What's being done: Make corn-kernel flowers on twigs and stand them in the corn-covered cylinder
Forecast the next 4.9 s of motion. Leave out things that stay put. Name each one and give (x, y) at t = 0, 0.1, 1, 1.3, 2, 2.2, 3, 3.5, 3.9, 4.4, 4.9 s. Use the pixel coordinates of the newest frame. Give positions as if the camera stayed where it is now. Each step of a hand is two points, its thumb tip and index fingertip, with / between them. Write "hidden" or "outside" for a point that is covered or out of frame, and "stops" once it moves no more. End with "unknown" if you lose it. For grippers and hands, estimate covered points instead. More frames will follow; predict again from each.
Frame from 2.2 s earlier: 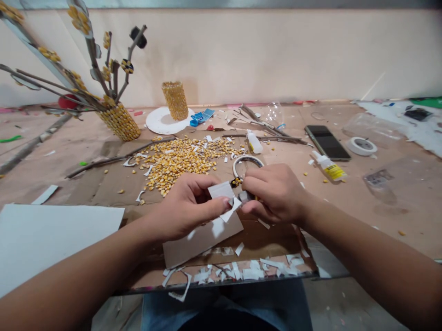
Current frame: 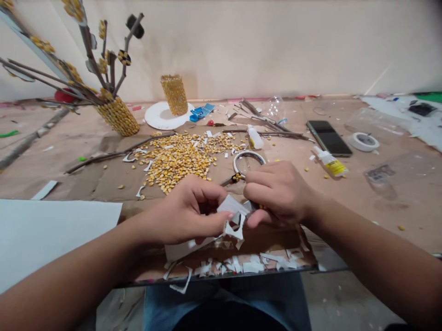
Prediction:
small white cardboard piece: (233, 213) (232, 212) (235, 209) (231, 222) (229, 200) (228, 206) (233, 223) (238, 232) (232, 242) (218, 201) (217, 180)
yellow utility knife: (251, 209) (252, 200) (252, 202) (251, 210) (252, 197) (251, 199) (250, 215) (252, 215) (268, 218) (260, 202) (275, 154)
left hand: (247, 228)/(221, 230) (241, 226)/(219, 233) (249, 222)/(226, 220) (244, 241)/(218, 232) (241, 221)/(224, 217) (236, 227)/(226, 224) (234, 241)/(218, 238) (224, 249)/(218, 248) (228, 249)/(230, 258) (225, 208)/(213, 214) (229, 186)/(224, 177)
right hand: (246, 225)/(256, 201) (248, 224)/(258, 200) (246, 219)/(255, 197) (246, 228)/(256, 204) (244, 212)/(257, 196) (248, 220)/(258, 201) (249, 232)/(255, 207) (254, 238)/(257, 209) (267, 247)/(271, 210) (248, 242)/(259, 200) (266, 160)/(280, 164)

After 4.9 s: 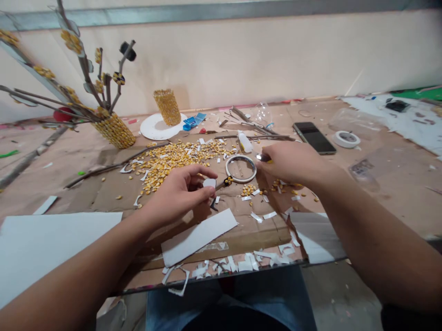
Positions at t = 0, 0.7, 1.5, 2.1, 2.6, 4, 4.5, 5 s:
small white cardboard piece: (209, 185) (203, 179) (205, 177) (207, 176) (213, 183) (219, 188) (215, 184) (214, 180)
yellow utility knife: (264, 157) hidden hidden hidden (291, 183) stops
thin white tape ring: (240, 168) (240, 167) (231, 170) hidden hidden hidden hidden hidden
left hand: (220, 190)/(216, 182) (215, 180)/(210, 175) (219, 184)/(217, 192) (215, 181)/(202, 179) (225, 189)/(219, 181) (221, 187)/(224, 188) (226, 183)/(221, 181) (221, 177)/(215, 177)
right hand: (255, 163)/(269, 166) (247, 178)/(250, 180) (236, 188)/(237, 189) (238, 171)/(234, 168) (231, 179)/(226, 181) (227, 186)/(226, 186) (227, 183)/(227, 185) (226, 179)/(226, 183)

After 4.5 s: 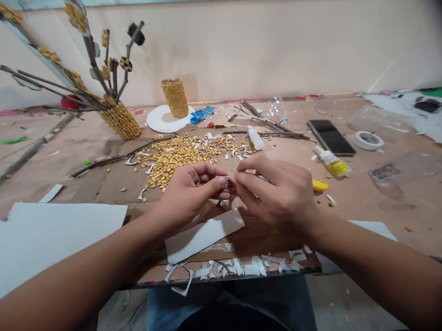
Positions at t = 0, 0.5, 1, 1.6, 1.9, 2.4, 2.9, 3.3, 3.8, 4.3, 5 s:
small white cardboard piece: (225, 182) (225, 177) (224, 171) (196, 146) (198, 145) (223, 176) (226, 179) (223, 176) (220, 178) (223, 183) (198, 150)
thin white tape ring: hidden hidden hidden (261, 157) (257, 170) (250, 187) (249, 189) (239, 187) (250, 188) (249, 191) (228, 214)
left hand: (238, 181)/(231, 179) (232, 175)/(225, 174) (225, 163)/(223, 164) (190, 138)/(189, 139) (196, 143)/(201, 140) (228, 182)/(238, 171) (232, 186)/(241, 174) (223, 176)/(227, 168) (224, 180)/(228, 176) (232, 186)/(233, 184) (205, 147)/(201, 144)
right hand: (238, 181)/(237, 183) (238, 176)/(237, 181) (234, 171)/(236, 177) (230, 167)/(231, 175) (243, 165)/(239, 166) (235, 177)/(232, 180) (236, 179)/(235, 183) (230, 185)/(225, 173) (235, 180)/(237, 184) (235, 185)/(239, 192) (235, 221)/(233, 226)

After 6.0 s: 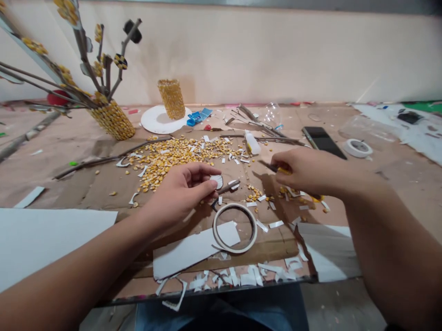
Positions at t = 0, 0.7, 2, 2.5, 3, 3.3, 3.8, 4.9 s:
small white cardboard piece: (216, 182) (224, 193) (226, 198) (227, 198) (227, 197) (217, 200) (225, 198) (223, 195)
yellow utility knife: (285, 172) (270, 231) (270, 235) (277, 239) (278, 238) (275, 240) (263, 227) (266, 235)
left hand: (226, 183)/(222, 178) (232, 194)/(232, 192) (233, 199)/(235, 198) (233, 200)/(237, 197) (230, 200)/(234, 198) (228, 201)/(229, 207) (233, 200)/(236, 183) (233, 197)/(229, 202)
right hand: (279, 176)/(282, 177) (232, 196)/(246, 215) (229, 200)/(245, 220) (231, 199)/(246, 219) (231, 197)/(248, 218) (230, 204)/(244, 223) (231, 197)/(238, 210) (234, 196)/(237, 216)

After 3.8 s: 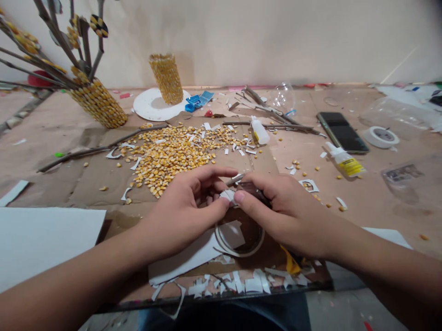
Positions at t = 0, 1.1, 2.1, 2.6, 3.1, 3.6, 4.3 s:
yellow utility knife: (285, 250) (291, 262) (269, 209) (267, 208) (266, 209) (270, 204) (270, 205)
left hand: (238, 200)/(242, 180) (238, 197)/(233, 203) (238, 200)/(233, 208) (238, 202)/(236, 207) (238, 199)/(239, 207) (231, 200)/(233, 203) (238, 193)/(237, 185)
right hand: (236, 196)/(244, 211) (239, 196)/(243, 219) (240, 203)/(249, 224) (240, 203)/(248, 224) (242, 201)/(249, 219) (244, 196)/(244, 215) (243, 198)/(245, 221)

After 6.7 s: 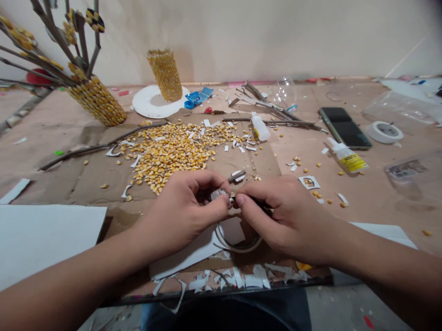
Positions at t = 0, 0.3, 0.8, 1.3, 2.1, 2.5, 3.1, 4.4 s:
small white cardboard piece: (220, 196) (224, 189) (225, 191) (226, 193) (227, 192) (227, 192) (227, 194) (233, 197)
left hand: (231, 198)/(233, 206) (233, 193)/(240, 182) (233, 195)/(238, 197) (234, 197)/(240, 199) (234, 197)/(240, 197) (235, 198)/(241, 198) (234, 199)/(241, 199) (241, 207)/(246, 193)
right hand: (238, 200)/(242, 220) (242, 192)/(245, 213) (240, 196)/(243, 215) (241, 197)/(239, 215) (239, 198)/(238, 214) (240, 197)/(238, 213) (240, 199)/(239, 215) (245, 198)/(240, 198)

